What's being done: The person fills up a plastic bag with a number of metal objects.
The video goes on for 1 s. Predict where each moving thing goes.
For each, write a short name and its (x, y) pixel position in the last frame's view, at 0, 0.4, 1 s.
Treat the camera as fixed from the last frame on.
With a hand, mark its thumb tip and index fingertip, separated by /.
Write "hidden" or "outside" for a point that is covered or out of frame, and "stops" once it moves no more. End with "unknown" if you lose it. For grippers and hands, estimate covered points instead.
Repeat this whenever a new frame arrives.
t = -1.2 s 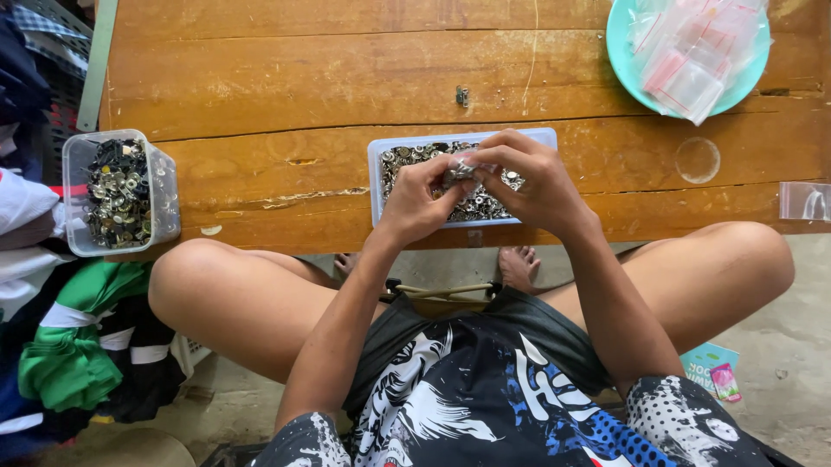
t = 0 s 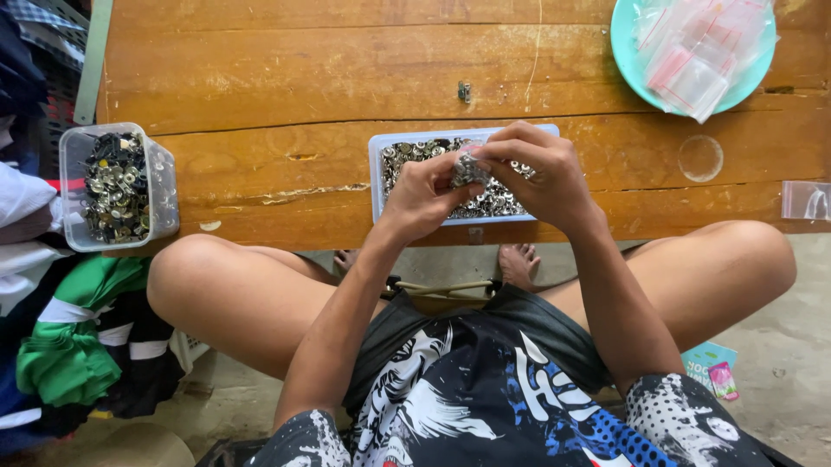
small clear zip bag of metal pieces: (467, 169) (466, 167) (437, 143)
left hand: (487, 189)/(487, 160) (488, 187)/(486, 166) (462, 154)/(446, 133)

